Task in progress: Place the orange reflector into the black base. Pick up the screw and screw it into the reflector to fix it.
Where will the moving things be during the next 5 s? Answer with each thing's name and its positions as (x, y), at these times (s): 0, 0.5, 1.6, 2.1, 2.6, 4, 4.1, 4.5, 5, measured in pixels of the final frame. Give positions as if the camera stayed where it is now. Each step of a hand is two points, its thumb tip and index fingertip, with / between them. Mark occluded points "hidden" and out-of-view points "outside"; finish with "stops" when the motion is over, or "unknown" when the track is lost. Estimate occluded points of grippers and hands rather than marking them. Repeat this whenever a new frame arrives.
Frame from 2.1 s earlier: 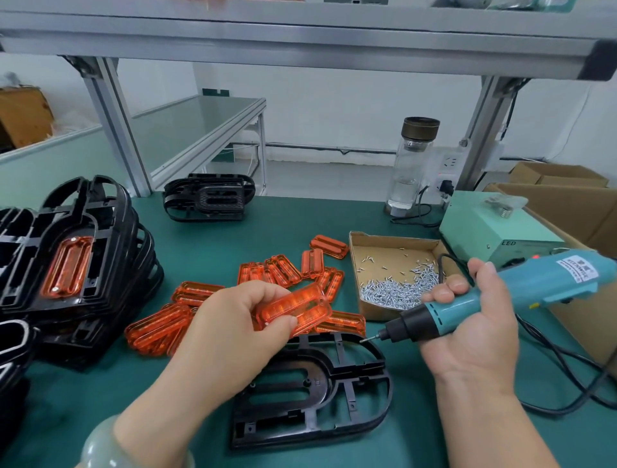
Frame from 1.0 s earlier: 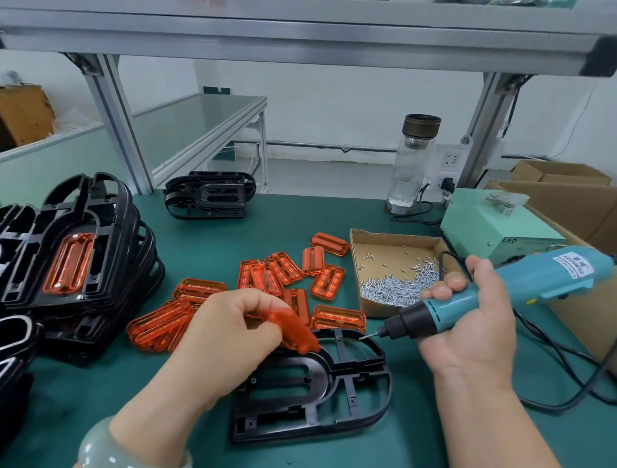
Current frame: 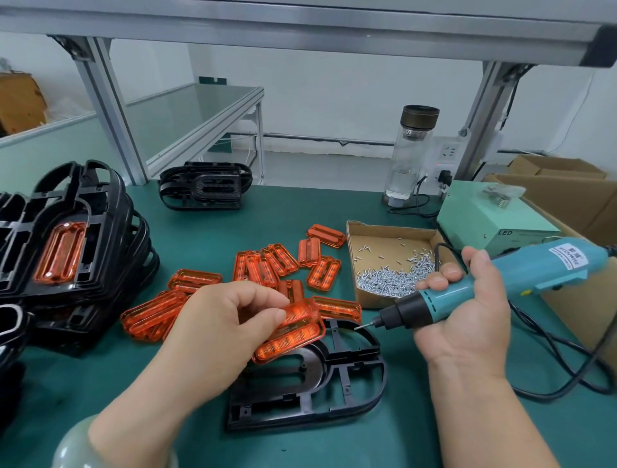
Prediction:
orange reflector: (290, 332) (282, 369) (296, 368) (305, 363) stops
black plastic base: (307, 376) (307, 376) (316, 375) (333, 368) stops
teal electric screwdriver: (494, 285) (491, 281) (492, 283) (496, 283) (486, 281) (482, 283) (481, 284) (473, 290) (466, 293)
left hand: (283, 311)/(289, 313) (282, 340)/(280, 355) (287, 355)/(294, 352) (320, 316)/(302, 344) (376, 274)/(364, 267) (273, 272)/(272, 264) (270, 290)/(280, 280) (303, 312)/(308, 297) (304, 308)/(317, 299)
right hand: (470, 248)/(466, 252) (467, 248)/(462, 255) (468, 248)/(464, 258) (475, 248)/(470, 256) (467, 246)/(462, 255) (464, 247)/(459, 256) (463, 248)/(457, 253) (461, 253)/(453, 256) (460, 255)/(451, 260)

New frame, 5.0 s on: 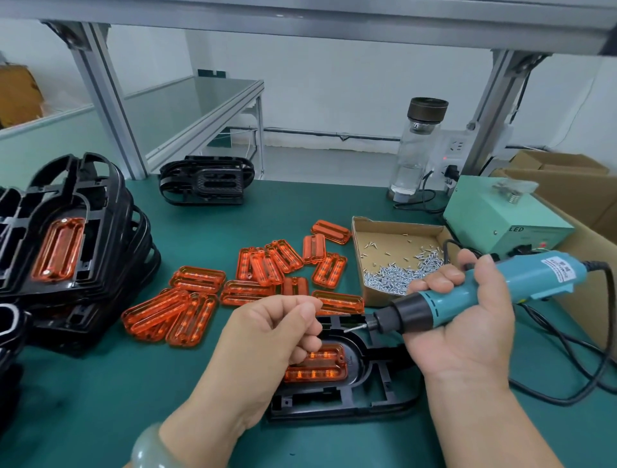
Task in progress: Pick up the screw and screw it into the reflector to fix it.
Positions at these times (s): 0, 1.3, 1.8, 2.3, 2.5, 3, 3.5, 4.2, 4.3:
orange reflector: (316, 365) (316, 365) (316, 365) (316, 365) (316, 365) (329, 364) stops
teal electric screwdriver: (482, 292) (480, 293) (481, 292) (488, 291) (499, 287) (493, 271) (484, 267) (463, 243) (453, 232)
small silver screw: hidden (344, 331) (342, 326) (340, 327) (347, 328) (346, 346) (344, 354) stops
left hand: (312, 307)/(327, 298) (337, 329)/(353, 337) (339, 326)/(344, 331) (336, 320)/(334, 309) (311, 334)/(320, 336) (326, 353)/(331, 345) stops
right hand: (475, 253)/(466, 258) (477, 255)/(465, 255) (479, 255)/(468, 253) (485, 253)/(474, 252) (484, 248)/(479, 254) (450, 244)/(451, 247) (435, 248)/(436, 246) (396, 249)/(403, 234) (382, 246)/(388, 230)

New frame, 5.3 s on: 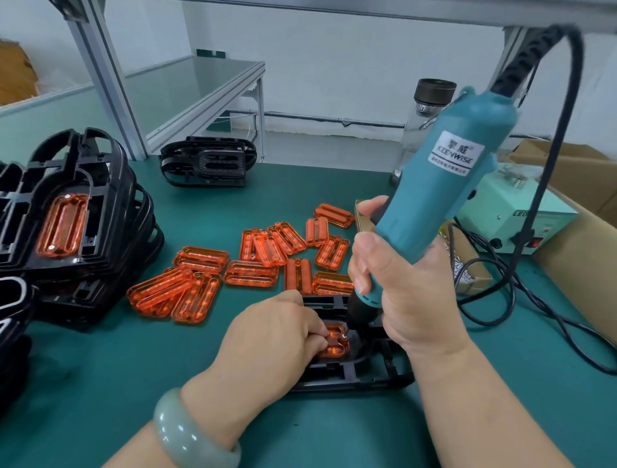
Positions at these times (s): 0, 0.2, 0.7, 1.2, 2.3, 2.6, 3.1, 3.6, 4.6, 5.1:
black plastic base: (345, 349) (346, 350) (346, 348) (347, 348) (351, 347) (355, 346) (362, 346) stops
teal electric screwdriver: (428, 198) (435, 201) (456, 216) (466, 223) (509, 242) (516, 249) (514, 259) (498, 261) (499, 264) (482, 270)
small silver screw: (343, 337) (344, 337) (345, 336) (346, 338) (362, 333) stops
left hand: (332, 327)/(335, 317) (333, 326)/(335, 317) (333, 324)/(335, 315) (333, 324)/(334, 316) (334, 322)/(334, 317) (334, 315)/(336, 320) (373, 245)/(385, 235) (386, 269)/(402, 258) (386, 227)/(397, 220) (317, 281)/(328, 282)
right hand: (352, 236)/(357, 210) (352, 236)/(368, 218) (383, 236)/(389, 214) (388, 243)/(394, 219) (471, 209)/(452, 201) (482, 221)/(478, 216) (485, 223)/(488, 235) (469, 226)/(472, 235) (476, 225)/(477, 233) (487, 230)/(473, 235)

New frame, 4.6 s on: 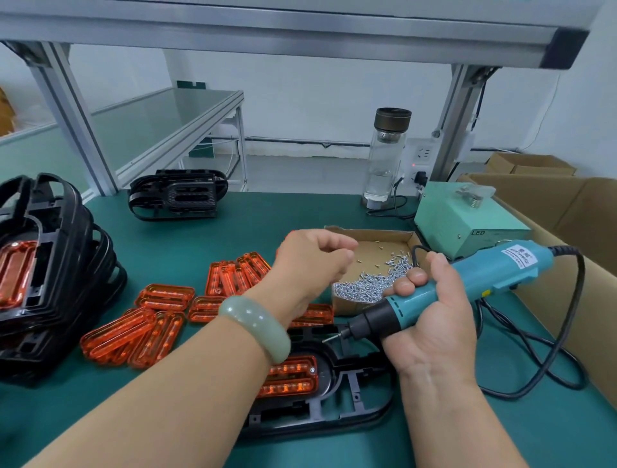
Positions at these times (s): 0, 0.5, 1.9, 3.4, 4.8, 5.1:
black plastic base: (319, 384) (319, 384) (319, 384) (323, 395) (321, 399) (322, 400)
teal electric screwdriver: (453, 288) (434, 296) (428, 297) (414, 285) (399, 277) (373, 265)
small silver screw: hidden hidden (314, 335) (296, 369) (292, 382) (285, 385)
left hand: (348, 255)/(356, 248) (275, 317)/(285, 318) (300, 334)/(307, 339) (301, 423)/(294, 319) stops
right hand: (429, 250)/(430, 258) (434, 257)/(424, 261) (421, 260)/(415, 266) (378, 259)/(384, 261) (348, 270)/(355, 260) (306, 281)/(313, 258)

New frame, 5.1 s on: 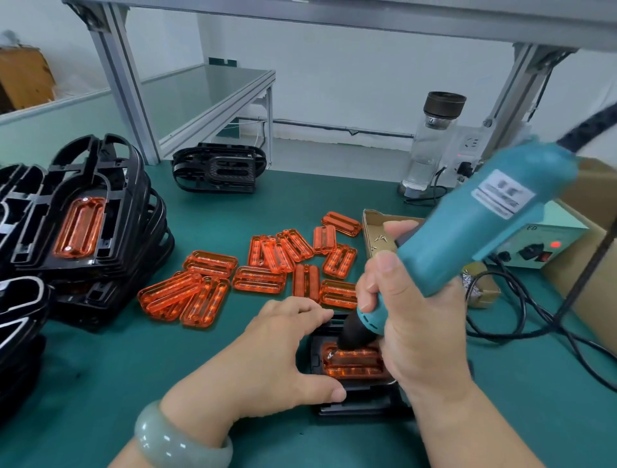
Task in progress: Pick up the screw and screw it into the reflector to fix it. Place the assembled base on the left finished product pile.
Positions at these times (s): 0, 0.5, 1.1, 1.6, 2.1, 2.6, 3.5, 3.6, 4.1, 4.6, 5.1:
orange reflector: (356, 363) (356, 363) (356, 363) (356, 363) (356, 363) (356, 363) (356, 363) (356, 363) (361, 367) (316, 335) (117, 232)
black plastic base: (366, 372) (368, 372) (368, 373) (368, 373) (368, 375) (369, 375) (384, 373) (385, 374) (389, 373) (347, 335) (153, 216)
teal electric screwdriver: (450, 241) (410, 220) (397, 221) (421, 230) (450, 243) (456, 246) (515, 260) (516, 265) (515, 279) (518, 283) (497, 287)
small silver screw: (387, 360) (387, 360) (387, 360) (387, 360) (387, 360) (387, 360) (387, 360) (387, 360) (389, 362) (341, 323) hidden
left hand: (348, 388)/(339, 294) (350, 387)/(347, 317) (351, 388)/(340, 311) (350, 389)/(347, 312) (349, 394)/(344, 309) (349, 392)/(344, 308) (354, 395)/(346, 313) (356, 380)/(348, 313) (363, 319)/(367, 289) (313, 281)/(313, 258) (80, 198)/(80, 187)
right hand: (376, 252)/(384, 230) (336, 254)/(338, 217) (322, 267)/(325, 229) (342, 266)/(349, 235) (365, 269)/(370, 240) (377, 272)/(379, 241) (496, 230)/(490, 222) (505, 236)/(500, 229) (519, 242)/(508, 243) (523, 245)/(513, 249) (501, 209)/(478, 215)

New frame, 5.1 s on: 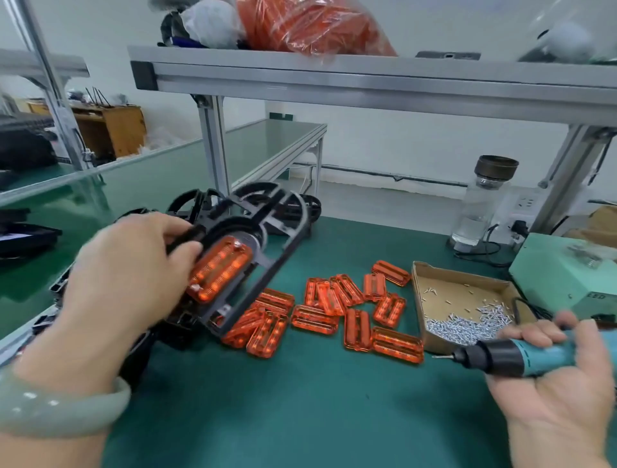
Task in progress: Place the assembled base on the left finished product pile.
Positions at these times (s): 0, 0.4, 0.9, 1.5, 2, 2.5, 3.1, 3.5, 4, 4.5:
orange reflector: (219, 269) (170, 245) (163, 266) (158, 274) (152, 276) (147, 278) stops
black plastic base: (241, 257) (179, 237) (173, 252) (167, 259) (181, 252) stops
teal electric screwdriver: (554, 354) (547, 353) (544, 354) (545, 353) (543, 350) (539, 348) (530, 349) (528, 346) (527, 336) (535, 344)
black plastic base: (297, 214) (297, 214) (297, 214) (297, 214) (297, 214) (297, 214) (297, 214) (283, 225) (302, 251) (348, 252)
left hand: (196, 240)/(196, 232) (146, 225)/(136, 225) (150, 248)/(143, 253) (140, 243)/(121, 221) (222, 217)/(209, 189) (318, 268)/(310, 251) (290, 246)/(291, 228) (284, 243)/(293, 241) (312, 253)/(320, 251) (336, 228)/(348, 235)
right hand: (554, 281)/(532, 282) (571, 318)/(554, 313) (563, 313)/(550, 315) (561, 318)/(545, 314) (549, 315)/(538, 316) (539, 314)/(527, 310) (499, 325)/(458, 295) (485, 316)/(448, 287) (539, 302)/(519, 302) (533, 310)/(520, 307)

